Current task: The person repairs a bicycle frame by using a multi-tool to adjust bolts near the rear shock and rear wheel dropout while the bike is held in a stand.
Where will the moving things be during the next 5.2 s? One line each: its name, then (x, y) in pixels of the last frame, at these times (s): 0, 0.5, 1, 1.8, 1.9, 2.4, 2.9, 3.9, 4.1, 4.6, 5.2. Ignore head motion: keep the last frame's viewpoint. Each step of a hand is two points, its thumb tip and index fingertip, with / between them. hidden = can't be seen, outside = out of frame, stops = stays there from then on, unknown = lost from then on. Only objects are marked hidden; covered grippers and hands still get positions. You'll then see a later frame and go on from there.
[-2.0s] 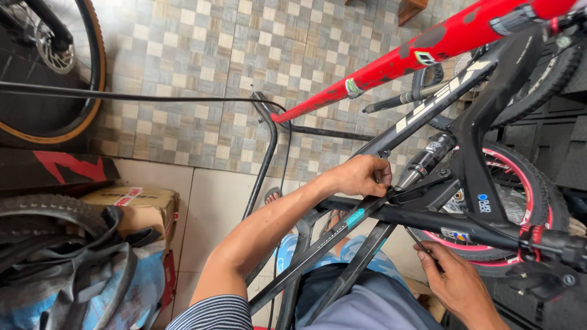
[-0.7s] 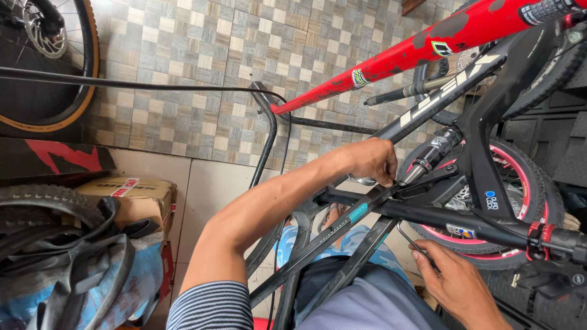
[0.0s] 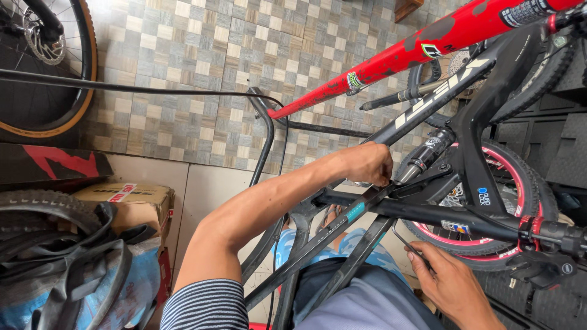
L-shaped hex key: (407, 244) (408, 244) (410, 243) (409, 240) (413, 248) outside outside outside outside outside (476, 306)
left hand: (383, 184)/(384, 180) (383, 186)/(385, 180) (379, 178)/(387, 168) (348, 153)/(365, 151) (358, 183)/(378, 184) outside outside outside outside outside (396, 289)/(406, 270)
right hand: (412, 258)/(412, 246) (410, 257)/(412, 246) (415, 257)/(415, 245) (412, 253)/(416, 244) (416, 261)/(420, 251) outside outside outside outside outside outside/(452, 299)

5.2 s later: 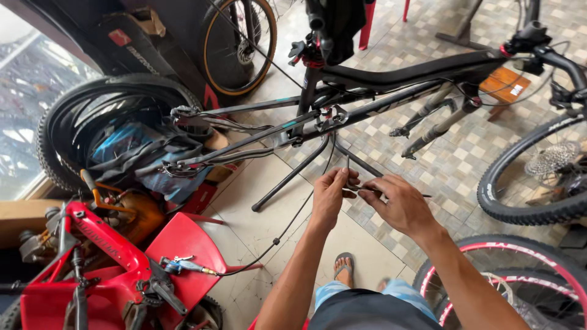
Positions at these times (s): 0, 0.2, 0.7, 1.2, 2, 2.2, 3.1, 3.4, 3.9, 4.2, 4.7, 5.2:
L-shaped hex key: (374, 191) (360, 160) (359, 123) (369, 107) (397, 106) (410, 110) (408, 32) (374, 34) (327, 35) (320, 50) (313, 53) (320, 26)
left hand: (344, 170)/(355, 176) (335, 144)/(346, 149) (329, 118)/(334, 120) (346, 89)/(352, 94) (376, 91)/(381, 95) (386, 88)/(383, 88) (349, 86)/(351, 89) (337, 101)/(339, 100) (326, 86)/(330, 87) (319, 88)/(322, 90) (319, 87)/(321, 89) (322, 87)/(329, 88)
right hand: (362, 194)/(366, 186) (349, 161)/(352, 156) (349, 124)/(350, 124) (360, 104)/(361, 105) (387, 101)/(388, 101) (404, 104)/(405, 104) (394, 24)/(402, 31) (369, 13)/(365, 11) (325, 26)/(324, 32) (318, 40)/(318, 46) (310, 44)/(311, 50) (315, 17)/(315, 23)

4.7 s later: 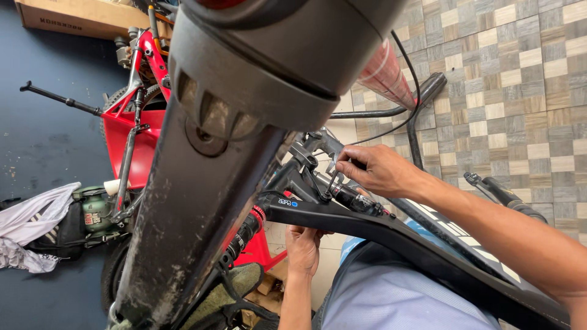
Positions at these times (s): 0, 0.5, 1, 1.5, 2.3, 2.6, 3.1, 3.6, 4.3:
L-shaped hex key: (343, 167) (369, 164) outside outside outside outside hidden hidden hidden
left hand: (317, 217)/(318, 217) (316, 225)/(328, 228) (404, 306)/(413, 305) outside outside outside outside outside outside
right hand: (338, 169)/(339, 166) (356, 171)/(357, 165) outside outside outside outside outside outside outside

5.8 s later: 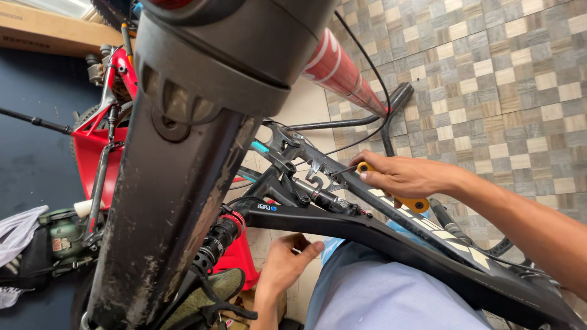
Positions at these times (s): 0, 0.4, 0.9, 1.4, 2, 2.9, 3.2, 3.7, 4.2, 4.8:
yellow folding multi-tool: (394, 188) (367, 190) (358, 181) (359, 180) (333, 189) (340, 183) (336, 186) (337, 180) (335, 178) (360, 181)
left hand: (320, 243)/(309, 246) (322, 235)/(313, 225) (322, 229)/(315, 232) (324, 223)/(317, 227) (323, 225)/(318, 228) (297, 240)/(299, 229) (297, 222)/(300, 220) (298, 218)/(304, 218) (294, 218)/(303, 219) (344, 230)/(353, 227)
right hand: (360, 178)/(352, 172) (333, 195)/(325, 188) (324, 192)/(331, 193) (325, 204)/(320, 201) (327, 203)/(320, 193) (330, 198)/(332, 182) (323, 198)/(315, 179) (320, 194)/(321, 185) (315, 188)/(325, 186) (321, 180)/(333, 177)

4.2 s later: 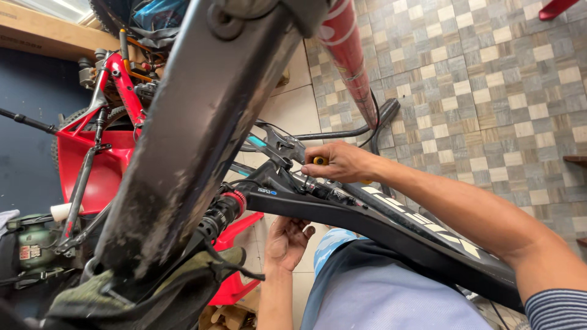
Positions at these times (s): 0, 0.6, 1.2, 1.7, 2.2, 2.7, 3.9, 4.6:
yellow folding multi-tool: (321, 162) (344, 163) (419, 182) (416, 186) (417, 184) (384, 179) (383, 174) (383, 170)
left hand: (286, 209)/(294, 211) (335, 218)/(344, 214) (356, 215)/(362, 212) (360, 218)/(362, 216) (362, 222)/(364, 219) (361, 222)/(363, 219) (355, 228)/(360, 225) (348, 226)/(353, 221)
right hand: (303, 172)/(312, 172) (307, 164)/(319, 163) (378, 183)/(381, 180) (372, 186)/(376, 184) (383, 201)/(386, 192) (378, 191)/(379, 180) (385, 168)/(370, 163) (379, 166)/(364, 159)

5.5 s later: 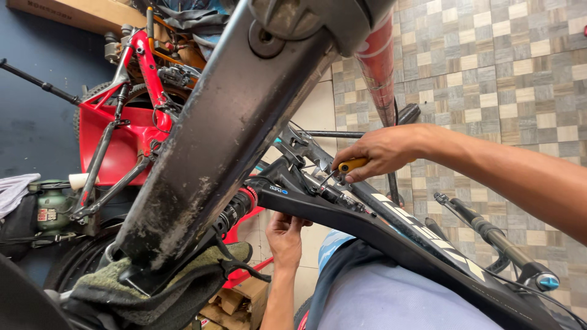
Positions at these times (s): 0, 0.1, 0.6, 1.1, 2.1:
yellow folding multi-tool: (358, 163) (360, 165) (367, 151) (364, 167) (334, 177)
right hand: (348, 182)/(335, 171) (336, 186)/(325, 176) (323, 179)/(338, 179) (326, 186)/(353, 188) (321, 187)/(329, 178)

